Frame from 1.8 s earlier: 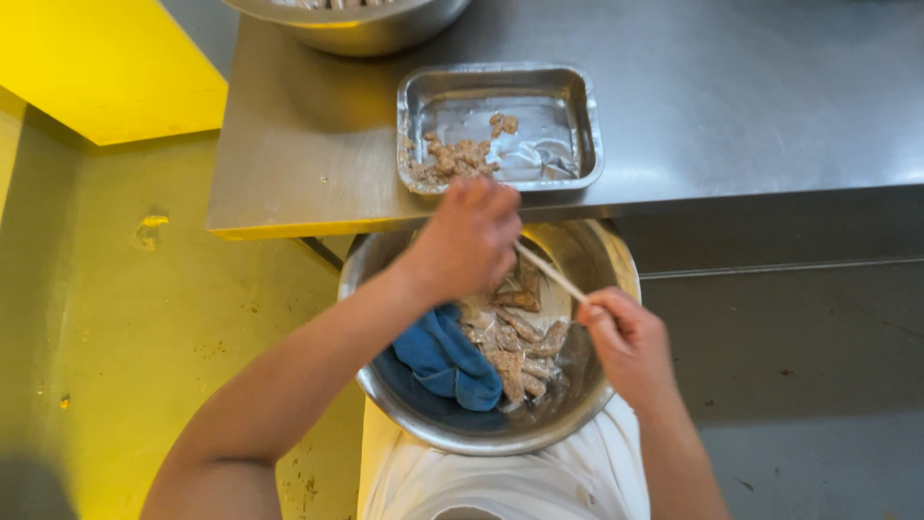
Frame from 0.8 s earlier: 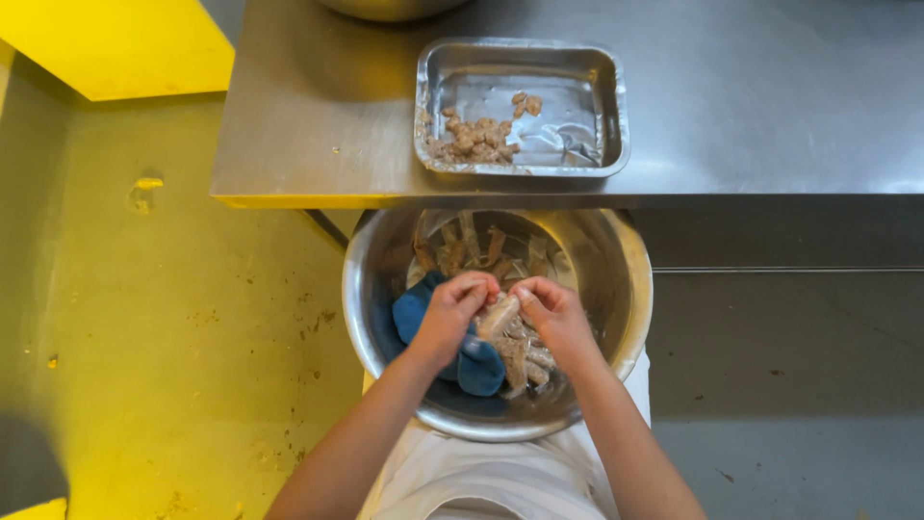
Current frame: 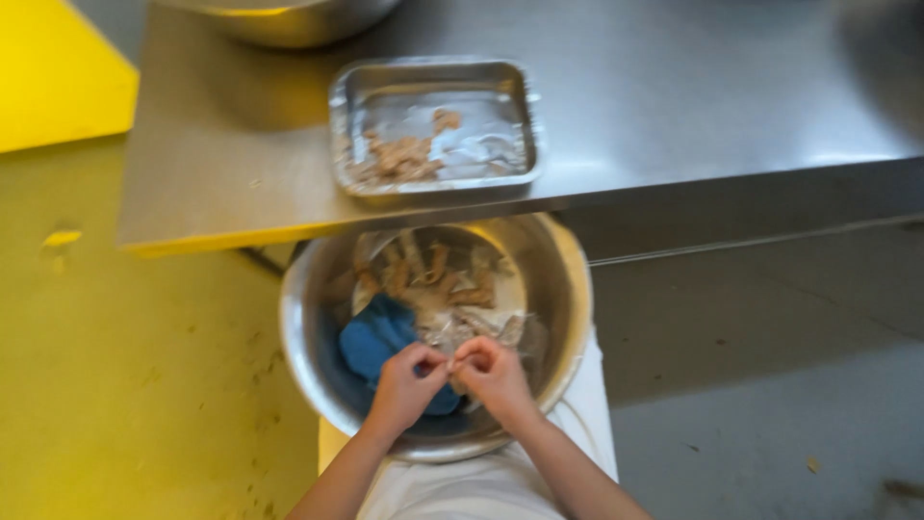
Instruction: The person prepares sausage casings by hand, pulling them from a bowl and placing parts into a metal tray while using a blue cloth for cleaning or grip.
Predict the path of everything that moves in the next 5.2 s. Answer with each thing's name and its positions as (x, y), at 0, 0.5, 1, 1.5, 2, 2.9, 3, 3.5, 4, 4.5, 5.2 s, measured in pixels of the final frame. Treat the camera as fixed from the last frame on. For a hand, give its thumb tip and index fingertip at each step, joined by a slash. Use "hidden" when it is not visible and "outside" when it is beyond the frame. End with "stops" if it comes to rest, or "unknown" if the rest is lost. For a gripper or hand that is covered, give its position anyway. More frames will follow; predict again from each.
blue cloth: (378, 341) (378, 341) (432, 349) (411, 367) (396, 346) stops
small sausage in clear casing: (453, 367) (465, 390) (466, 358) (449, 375) hidden hidden hidden hidden hidden hidden hidden
small sausage in clear casing: hidden hidden hidden hidden hidden (463, 365) (470, 365) (472, 373) (570, 331) (445, 297) (467, 364)
left hand: (449, 365)/(445, 369) (443, 360)/(445, 360) (454, 368)/(458, 350) (402, 347)/(393, 313) (318, 216)/(322, 175) (408, 260)/(421, 267) (394, 274)/(384, 247) (474, 345)/(466, 336) (374, 185)/(404, 134) (449, 314)/(459, 332) (453, 339)/(458, 336)
right hand: (454, 367)/(459, 360) (453, 370)/(447, 377) (463, 361)/(464, 374) (449, 348)/(435, 351) (425, 281)/(428, 279) (461, 342)/(449, 348) (462, 337)/(450, 348) (477, 344)/(475, 348) (567, 314)/(551, 325) (473, 283)/(467, 288) (464, 338)/(460, 337)

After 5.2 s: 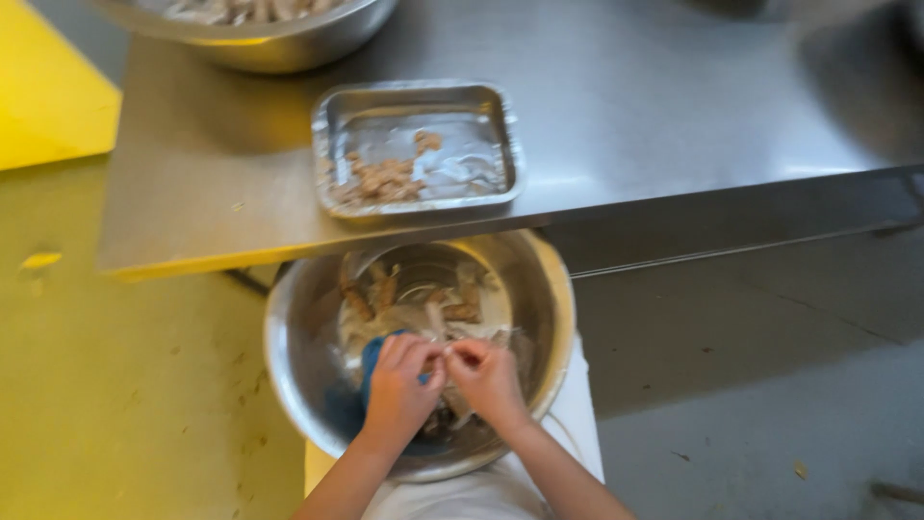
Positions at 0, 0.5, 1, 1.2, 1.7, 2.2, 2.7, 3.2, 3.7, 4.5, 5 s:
blue cloth: (375, 361) (375, 361) (394, 386) (405, 379) (405, 378) (387, 372) stops
small sausage in clear casing: (452, 381) (449, 401) (450, 398) (456, 399) (450, 393) hidden hidden hidden hidden hidden hidden
small sausage in clear casing: hidden hidden hidden hidden hidden hidden (429, 367) (459, 383) (462, 389) (563, 352) (444, 316)
left hand: (438, 356)/(442, 354) (442, 401)/(443, 393) (396, 347)/(391, 322) (423, 370)/(419, 345) (404, 347)/(399, 332) (364, 218)/(360, 165) (417, 263)/(436, 283) (380, 266)/(389, 260) (433, 378)/(443, 367) (391, 219)/(415, 149) (451, 336)/(460, 346)
right hand: (449, 355)/(445, 354) (448, 400)/(446, 393) (441, 371)/(433, 375) (446, 371)/(440, 371) (438, 365)/(430, 371) (470, 290)/(469, 286) (439, 309)/(426, 308) (448, 350)/(438, 360) (461, 362)/(464, 378) (564, 340)/(546, 343) (473, 300)/(461, 304)

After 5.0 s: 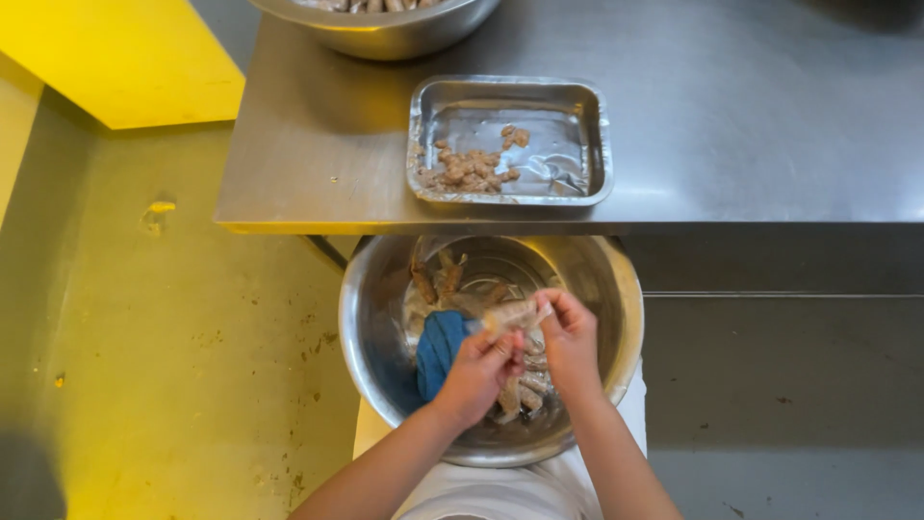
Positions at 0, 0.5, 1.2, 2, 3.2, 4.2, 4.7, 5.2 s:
blue cloth: (440, 351) (440, 351) (440, 351) (440, 351) (440, 351) (440, 351) (459, 342) (458, 373)
small sausage in clear casing: (510, 313) (479, 364) (506, 315) (514, 339) (510, 395) (498, 420) (502, 392) (485, 399)
left hand: (514, 334)/(521, 346) (368, 214)/(366, 199) (435, 247)/(435, 241) (391, 187)/(392, 182) (505, 360)/(509, 361) (484, 356)/(492, 354) (488, 357)/(490, 358) (456, 336)/(466, 348)
right hand: (542, 302)/(529, 305) (504, 348)/(501, 347) (539, 303)/(532, 302) (545, 326)/(538, 331) (522, 362)/(518, 355) (509, 393)/(500, 398) (501, 379)/(494, 380) (480, 385)/(472, 393)

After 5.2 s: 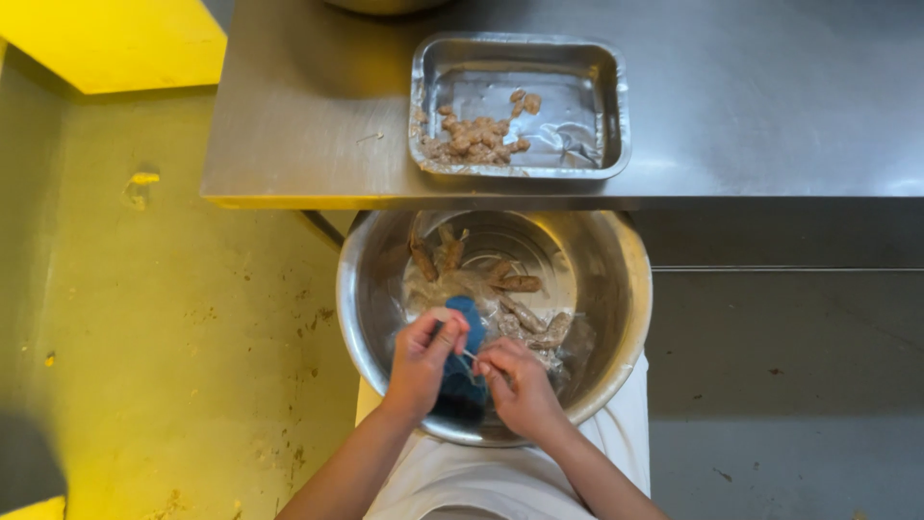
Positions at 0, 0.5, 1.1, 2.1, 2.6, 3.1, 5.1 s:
blue cloth: (461, 354) (470, 352) (463, 358) (468, 334) stops
left hand: (458, 315)/(468, 327) (498, 279)/(504, 262) (462, 321)/(468, 304) outside unknown
right hand: (481, 364)/(473, 373) (556, 298)/(573, 249) (527, 272)/(518, 263) (534, 331)/(534, 317) (525, 316)/(527, 298) (526, 316)/(531, 299) (565, 317)/(563, 315)

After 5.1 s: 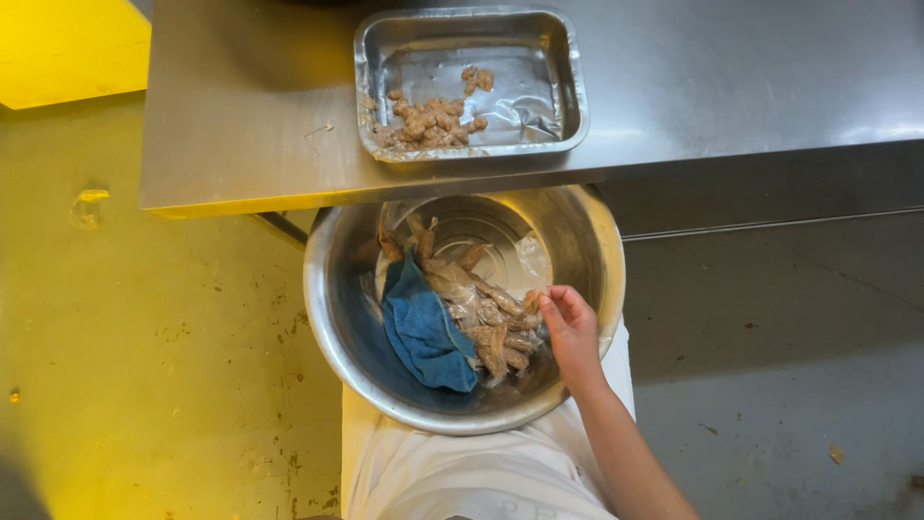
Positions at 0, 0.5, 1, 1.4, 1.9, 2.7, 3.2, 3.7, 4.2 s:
small sausage in clear casing: (534, 300) (538, 312) (516, 333) (494, 350) (502, 377) (534, 348) (582, 333) (468, 287) (474, 338)
right hand: (540, 296)/(538, 294) (554, 305)/(550, 301) (526, 324)/(517, 316) (501, 332)/(493, 331) (498, 353)/(487, 360) (547, 340)/(565, 357) (582, 323)/(565, 331) (498, 265)/(488, 274) (494, 309)/(489, 312)

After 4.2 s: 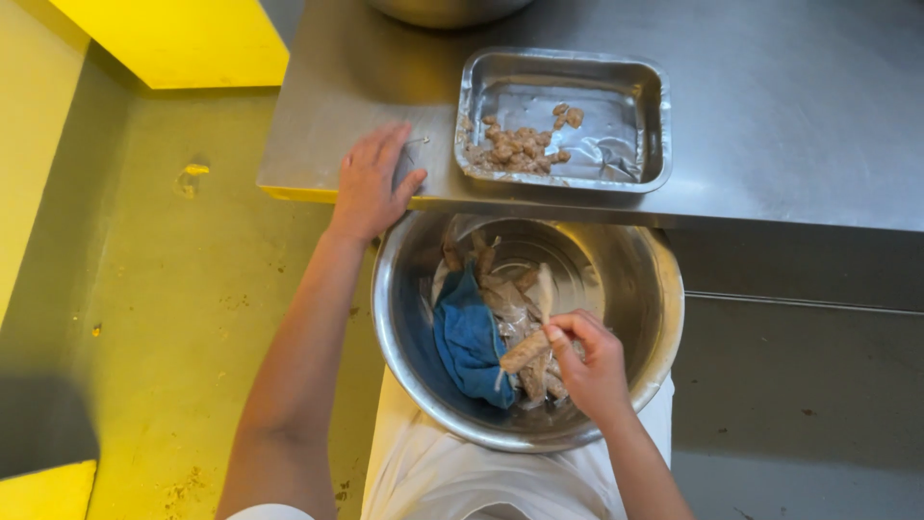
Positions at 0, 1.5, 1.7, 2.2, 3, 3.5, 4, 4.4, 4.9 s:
blue cloth: (471, 339) (471, 339) (471, 339) (471, 339) (494, 323) (463, 298) stops
small sausage in clear casing: (525, 351) (547, 366) (548, 378) (547, 377) (515, 372) hidden hidden hidden hidden
small sausage in clear casing: hidden hidden hidden hidden hidden hidden (573, 318) (550, 360) (551, 372)
left hand: (421, 173)/(407, 129) (543, 362)/(547, 359) (529, 382)/(526, 379) (523, 363)/(526, 360) (496, 344)/(499, 339) (503, 353)/(512, 316) (542, 333)/(538, 317) (536, 246)/(541, 267) (551, 338)/(576, 314)
right hand: (550, 327)/(544, 329) (551, 358)/(547, 355) (536, 374)/(533, 359) (540, 369)/(532, 362) (500, 359)/(496, 365) (539, 306)/(529, 293) (589, 289)/(573, 290) (563, 313)/(553, 325) (549, 321)/(538, 336)

